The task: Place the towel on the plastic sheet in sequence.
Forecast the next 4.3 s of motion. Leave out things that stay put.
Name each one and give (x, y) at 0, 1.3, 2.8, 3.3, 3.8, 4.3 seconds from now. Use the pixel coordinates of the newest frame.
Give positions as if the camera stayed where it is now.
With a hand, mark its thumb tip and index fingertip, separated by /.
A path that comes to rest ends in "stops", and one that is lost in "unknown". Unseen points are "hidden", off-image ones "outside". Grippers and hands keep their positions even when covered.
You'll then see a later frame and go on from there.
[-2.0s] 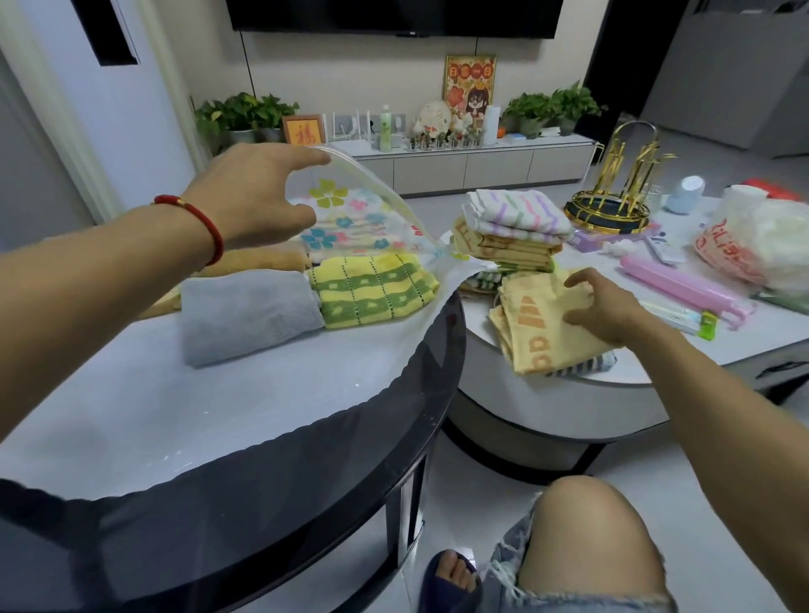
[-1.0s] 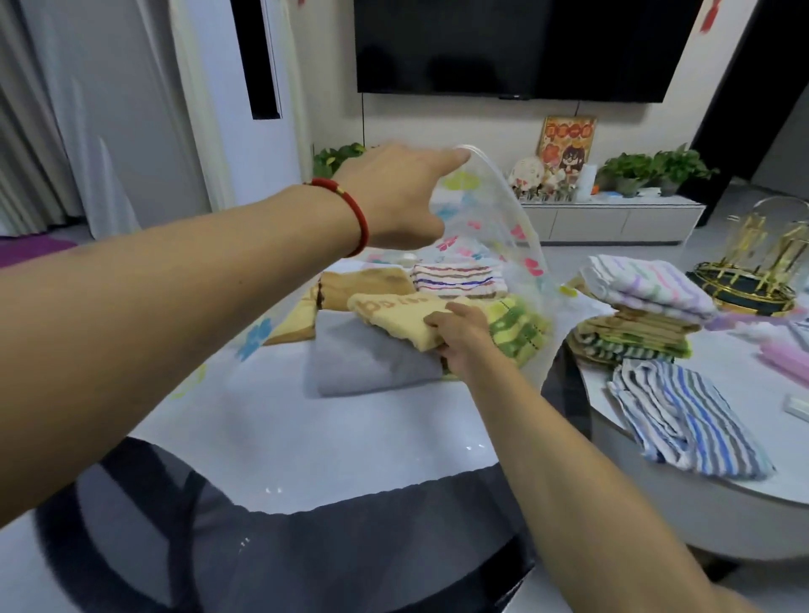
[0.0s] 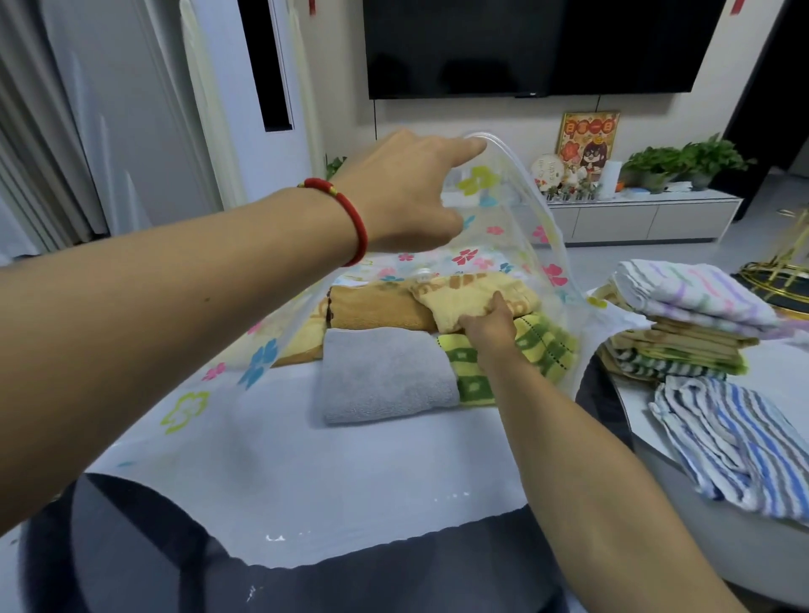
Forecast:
clear floral plastic bag: (373, 354) (414, 391) (361, 342) (373, 373) (403, 376) (404, 373)
blue and white striped towel: (736, 442) (720, 455) (363, 302) (369, 307) stops
left hand: (448, 205)/(483, 125) (464, 298)/(502, 225) (382, 217)/(442, 143) (456, 284)/(507, 204) (536, 306)/(563, 243) (512, 319)/(544, 246)
right hand: (464, 319)/(497, 294) (748, 453)/(744, 423) (358, 320)/(378, 300) (557, 381)/(537, 384) (729, 296)/(723, 293) (711, 289)/(719, 270)

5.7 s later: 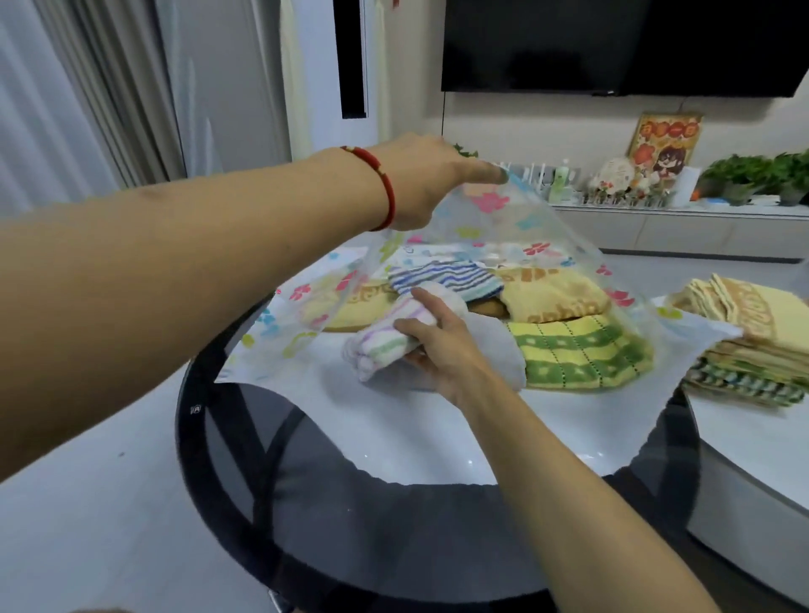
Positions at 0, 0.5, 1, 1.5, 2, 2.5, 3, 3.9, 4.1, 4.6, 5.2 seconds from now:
clear floral plastic bag: (461, 322) (467, 327) (473, 332) (491, 351) (508, 345) (482, 347) (459, 353) (489, 356) (492, 367) (510, 351) (478, 351)
white towel with pastel stripes: (398, 331) (383, 318) (370, 307) stops
yellow Adidas towel with orange border: (752, 313) (752, 313) (752, 313) (752, 313) (751, 314) outside (560, 398) (593, 356) stops
yellow Adidas towel: hidden hidden hidden hidden hidden outside outside outside outside (745, 322) outside

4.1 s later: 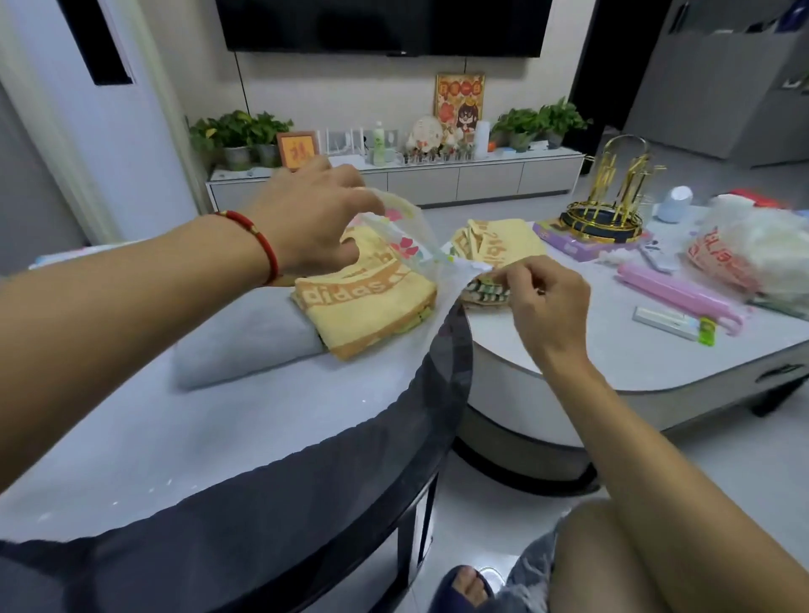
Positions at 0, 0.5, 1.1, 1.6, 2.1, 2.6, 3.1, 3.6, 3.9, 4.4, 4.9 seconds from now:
clear floral plastic bag: (247, 341) (263, 319) (229, 328) (201, 332) (226, 308) (232, 341) (257, 326) (254, 324) (229, 329) (215, 315) (190, 318)
yellow Adidas towel: (502, 243) (495, 243) (525, 266) (236, 407) (202, 315) (227, 330) stops
green and yellow checked towel: (473, 256) (473, 256) (473, 256) (473, 256) (473, 256) (473, 256) (497, 252) (505, 256) (554, 290) (209, 398) (128, 401)
left hand: (359, 241)/(384, 203) (378, 239)/(392, 205) (300, 262)/(321, 209) (201, 231)/(243, 141) (193, 215)/(239, 128) (307, 243)/(328, 196) (346, 229)/(351, 189) (320, 231)/(332, 203) (241, 239)/(267, 205) outside/(76, 205) outside/(47, 173)
right hand: (517, 270)/(498, 286) (507, 259)/(518, 252) (541, 242)/(541, 219) (290, 325)/(280, 295) (228, 366)/(231, 333) (480, 283)/(464, 297) (523, 255)/(531, 251) (525, 255)/(522, 232) (572, 245)/(555, 234) (190, 341)/(157, 324) (80, 432)/(68, 402)

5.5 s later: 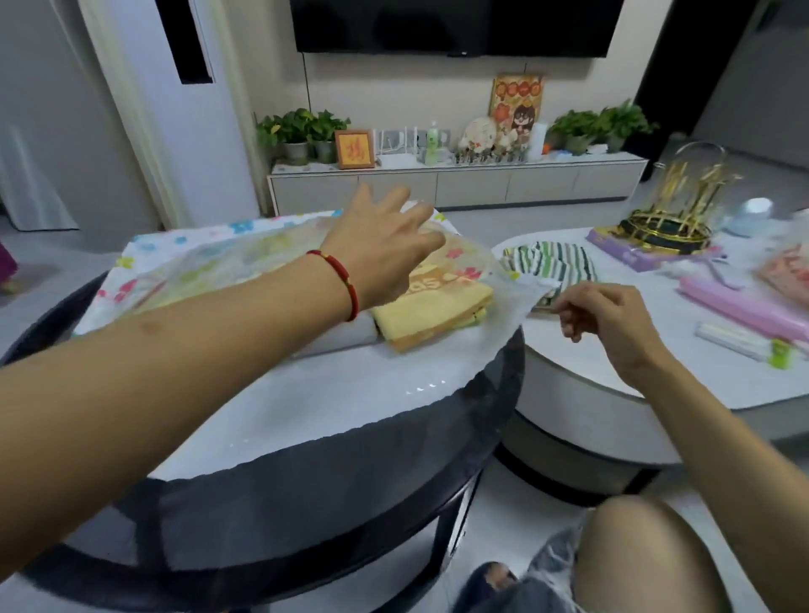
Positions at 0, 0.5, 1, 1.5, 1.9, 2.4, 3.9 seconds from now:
clear floral plastic bag: (316, 310) (332, 303) (321, 314) (300, 308) (307, 300) (332, 323) (287, 301)
green, black and white striped towel: (551, 265) (550, 272) (594, 296) (381, 318) (378, 268) (390, 283) (390, 283)
yellow towel with orange logo: hidden (551, 278) (551, 278) (551, 278) (551, 278) (551, 278) (224, 300)
left hand: (395, 259)/(429, 238) (454, 238)/(467, 220) (400, 222)/(438, 206) (322, 155)/(387, 145) (342, 174)/(393, 150) (426, 241)/(455, 216) (226, 159)/(316, 133)
right hand: (570, 297)/(554, 313) (570, 282)/(578, 278) (611, 270)/(599, 255) (407, 295)/(399, 262) (382, 314)/(384, 288) (572, 299)/(575, 296) (258, 304)/(258, 278)

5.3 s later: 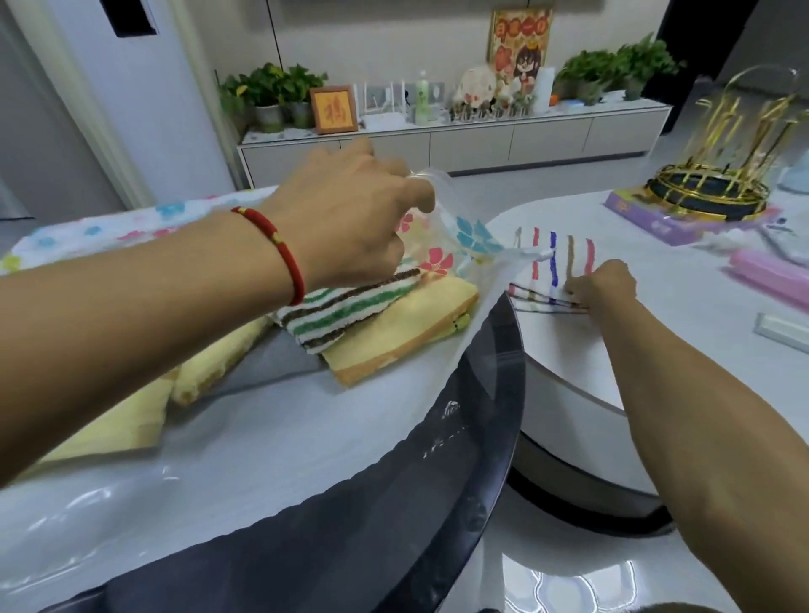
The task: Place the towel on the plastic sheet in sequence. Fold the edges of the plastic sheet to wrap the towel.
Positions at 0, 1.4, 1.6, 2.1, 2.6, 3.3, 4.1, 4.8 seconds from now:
clear floral plastic bag: (240, 335) (70, 371) (55, 393) (118, 367) (162, 335) (147, 353) (208, 342) (202, 346)
white towel with red, blue and brown stripes: (554, 268) (38, 389) (29, 374) stops
left hand: (398, 222)/(429, 191) outside/(13, 98) outside/(100, 246) (85, 478)/(220, 410) (78, 496)/(181, 430) (473, 488)/(486, 437) (530, 417)/(527, 420) (532, 429)/(509, 425)
right hand: (566, 287)/(592, 285) (87, 407)/(90, 353) (229, 413)/(209, 384) (388, 392)/(383, 332) (350, 454)/(338, 411) (562, 367)/(553, 390) (560, 388)/(571, 405) (554, 405)/(600, 433)

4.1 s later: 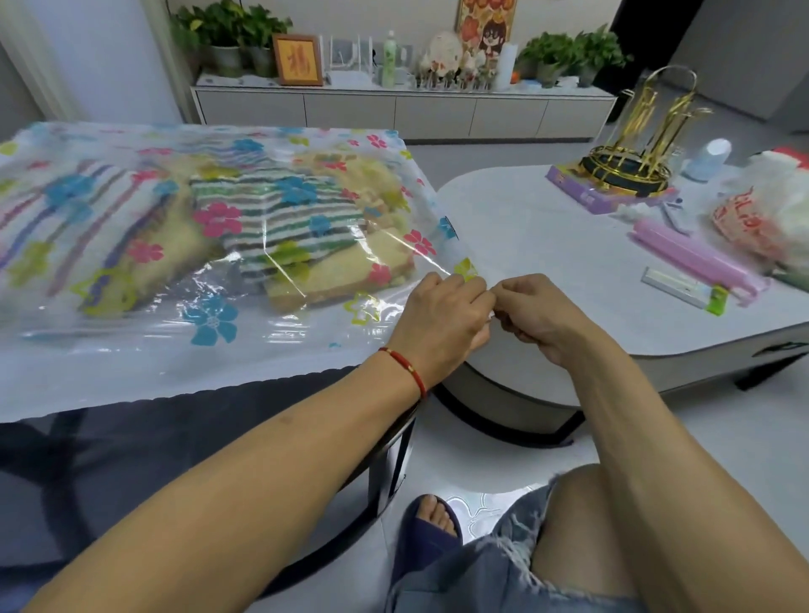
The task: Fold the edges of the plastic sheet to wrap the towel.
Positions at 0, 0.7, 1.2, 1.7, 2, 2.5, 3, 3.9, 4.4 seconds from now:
clear floral plastic bag: (209, 246) (207, 247) (177, 242) (148, 236) (146, 249) (160, 251) (165, 259) (148, 270) (153, 270)
left hand: (468, 317)/(466, 317) (469, 322)/(453, 324) (302, 342)/(292, 341) (279, 351)/(269, 344) (171, 359)/(164, 358) (119, 389)/(110, 379) (13, 428)/(5, 426) outside outside
right hand: (493, 302)/(499, 311) (486, 310)/(515, 323) (494, 308)/(503, 332) (373, 341)/(348, 331) (352, 350)/(341, 326) (329, 357)/(281, 348) (181, 410)/(125, 388) (47, 479)/outside (18, 472)/outside

